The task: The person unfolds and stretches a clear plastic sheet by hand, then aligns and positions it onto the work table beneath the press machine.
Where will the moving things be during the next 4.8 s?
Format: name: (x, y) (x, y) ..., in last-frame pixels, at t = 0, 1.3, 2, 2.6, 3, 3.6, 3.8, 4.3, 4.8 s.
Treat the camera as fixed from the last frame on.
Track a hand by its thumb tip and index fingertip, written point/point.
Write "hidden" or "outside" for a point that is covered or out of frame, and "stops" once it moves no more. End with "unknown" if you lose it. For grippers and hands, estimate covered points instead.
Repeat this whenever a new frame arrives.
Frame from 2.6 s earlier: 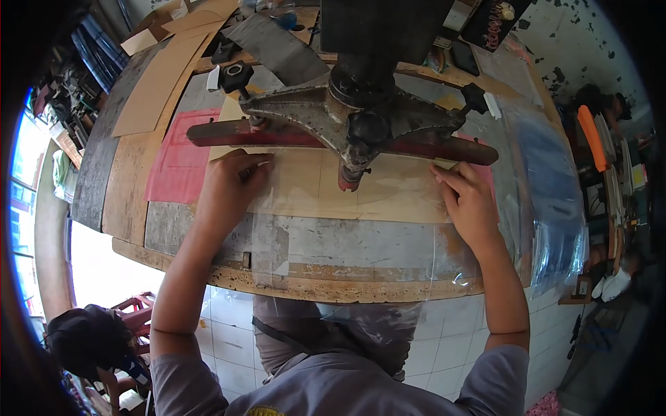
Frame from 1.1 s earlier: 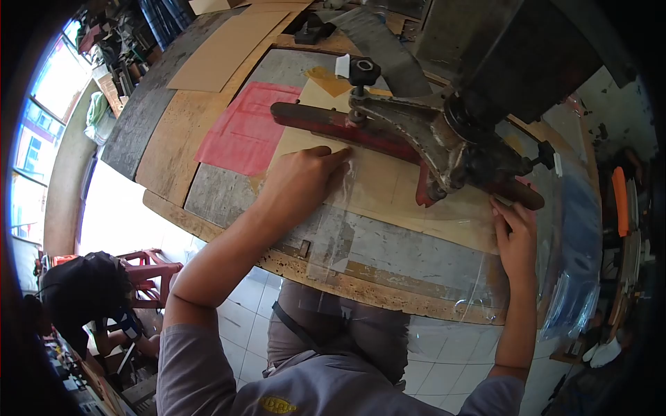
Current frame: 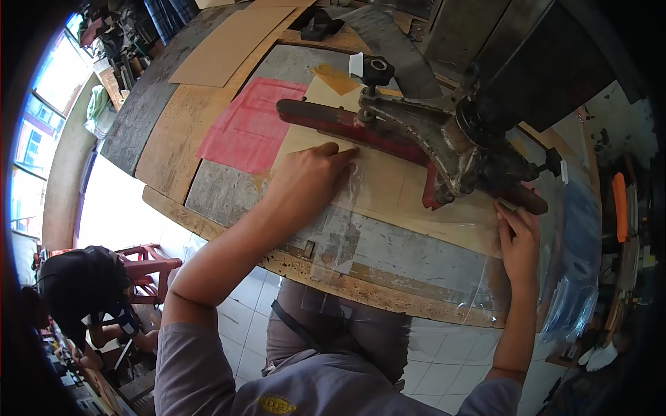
clear plastic sheet: (408, 252) (404, 247) (406, 243) (409, 233) stops
left hand: (346, 172)/(354, 154) (344, 172)/(354, 159) (348, 171)/(354, 161) (269, 240)/(265, 205) (271, 251)/(233, 242) (273, 242)/(234, 240) stops
right hand: (503, 219)/(500, 203) (503, 221)/(500, 203) (505, 222)/(503, 205) (528, 300)/(531, 283) (503, 333)/(526, 322) stops

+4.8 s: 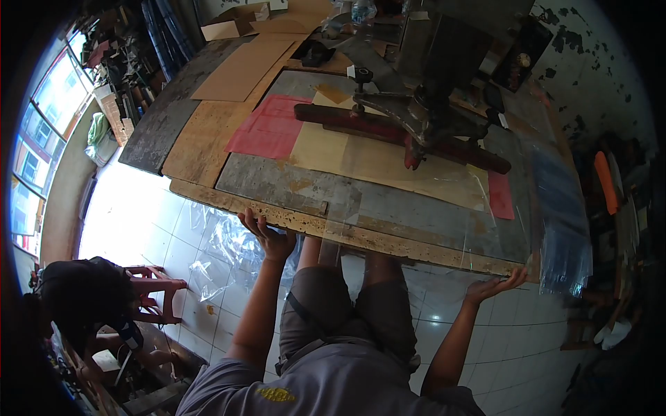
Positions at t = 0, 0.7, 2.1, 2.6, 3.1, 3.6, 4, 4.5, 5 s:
clear plastic sheet: (399, 206) (399, 206) (399, 206) (399, 206) (399, 206) (403, 206) (407, 211) (411, 254) (405, 252)
left hand: (290, 220)/(258, 213) (290, 220)/(259, 214) (292, 219)/(258, 215) (292, 219)/(259, 215) (289, 221)/(260, 212) (285, 227)/(260, 214) (282, 232)/(261, 216) (338, 227)/(323, 205) (322, 232)/(327, 230)
right hand: (501, 279)/(517, 267) (501, 280)/(517, 267) (500, 279)/(516, 266) (500, 280)/(516, 267) (511, 288)/(518, 267) (491, 231)/(496, 225) (498, 226)/(498, 228) (510, 289)/(509, 288) (529, 293)/(521, 290)

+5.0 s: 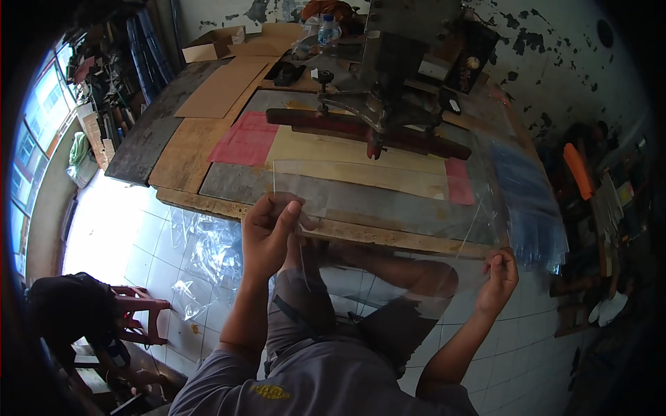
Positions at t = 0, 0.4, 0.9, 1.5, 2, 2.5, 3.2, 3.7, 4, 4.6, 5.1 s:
clear plastic sheet: (375, 237) (374, 236) (373, 237) (347, 225) (315, 236) (330, 251) (341, 271) (340, 269) (337, 270) (362, 280) (366, 280)
left hand: (296, 204)/(300, 205) (291, 206)/(296, 215) (291, 206)/(295, 211) (366, 261)/(356, 231) (371, 261)/(362, 251) (377, 284)/(376, 273) (386, 303)/(387, 295) (389, 298)/(384, 286) (390, 293)/(385, 277) (382, 284)/(378, 275) (380, 278)/(373, 273)
right hand: (498, 255)/(491, 256) (492, 256)/(484, 256) (484, 256)/(477, 256) (427, 271)/(428, 268) (395, 294)/(404, 273) (388, 306)/(415, 269) (394, 314)/(396, 282) (382, 312)/(398, 287) (392, 291)/(400, 281) (407, 272)/(415, 264) (411, 267)/(417, 263)

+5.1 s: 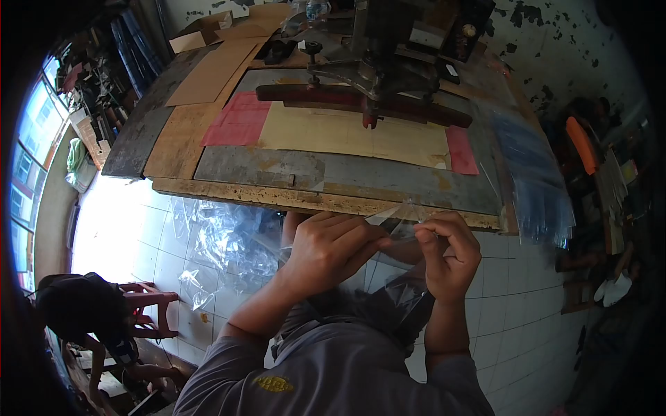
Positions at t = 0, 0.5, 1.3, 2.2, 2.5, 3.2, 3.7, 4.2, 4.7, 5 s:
clear plastic sheet: (369, 250) (385, 229) (364, 210) stops
left hand: (383, 244)/(374, 238) (335, 200)/(325, 195) (309, 168)/(310, 148) (308, 170)/(307, 150) (306, 170)/(308, 150) (306, 168)/(308, 150) (304, 166)/(306, 152) stops
right hand: (414, 230)/(422, 226) (467, 194)/(460, 191) (446, 177)/(441, 179) (448, 178)/(444, 178) (445, 179)/(439, 179) (446, 182)/(445, 181) (446, 181)/(444, 181) (447, 182)/(444, 183) (438, 185)/(434, 190) (443, 186)/(438, 190)

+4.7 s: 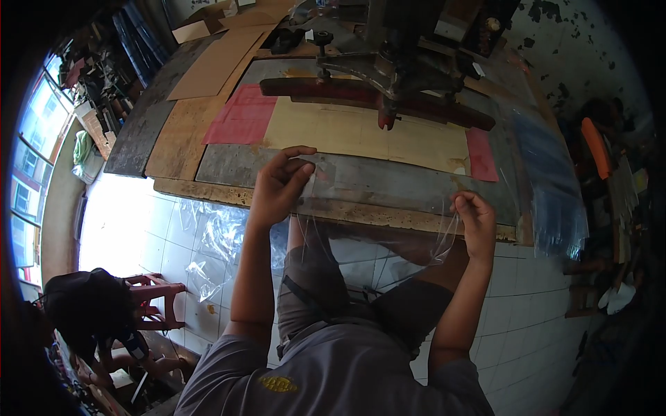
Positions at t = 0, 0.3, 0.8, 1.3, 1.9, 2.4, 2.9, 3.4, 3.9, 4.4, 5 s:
left hand: (309, 168)/(312, 151) (309, 168)/(313, 152) (308, 166)/(309, 149) (308, 165)/(310, 148) (311, 168)/(314, 152) (310, 166)/(314, 154) (307, 163)/(307, 147) (306, 164)/(305, 146) (302, 164)/(300, 146) stops
right hand: (458, 196)/(452, 200) (463, 198)/(457, 201) (452, 210)/(454, 209) (450, 210)/(450, 214) (462, 201)/(455, 205) (459, 200)/(453, 195) (447, 213)/(439, 204) (443, 223)/(448, 221) (456, 213)/(453, 214) (458, 210)/(457, 205) (459, 207)/(460, 195)

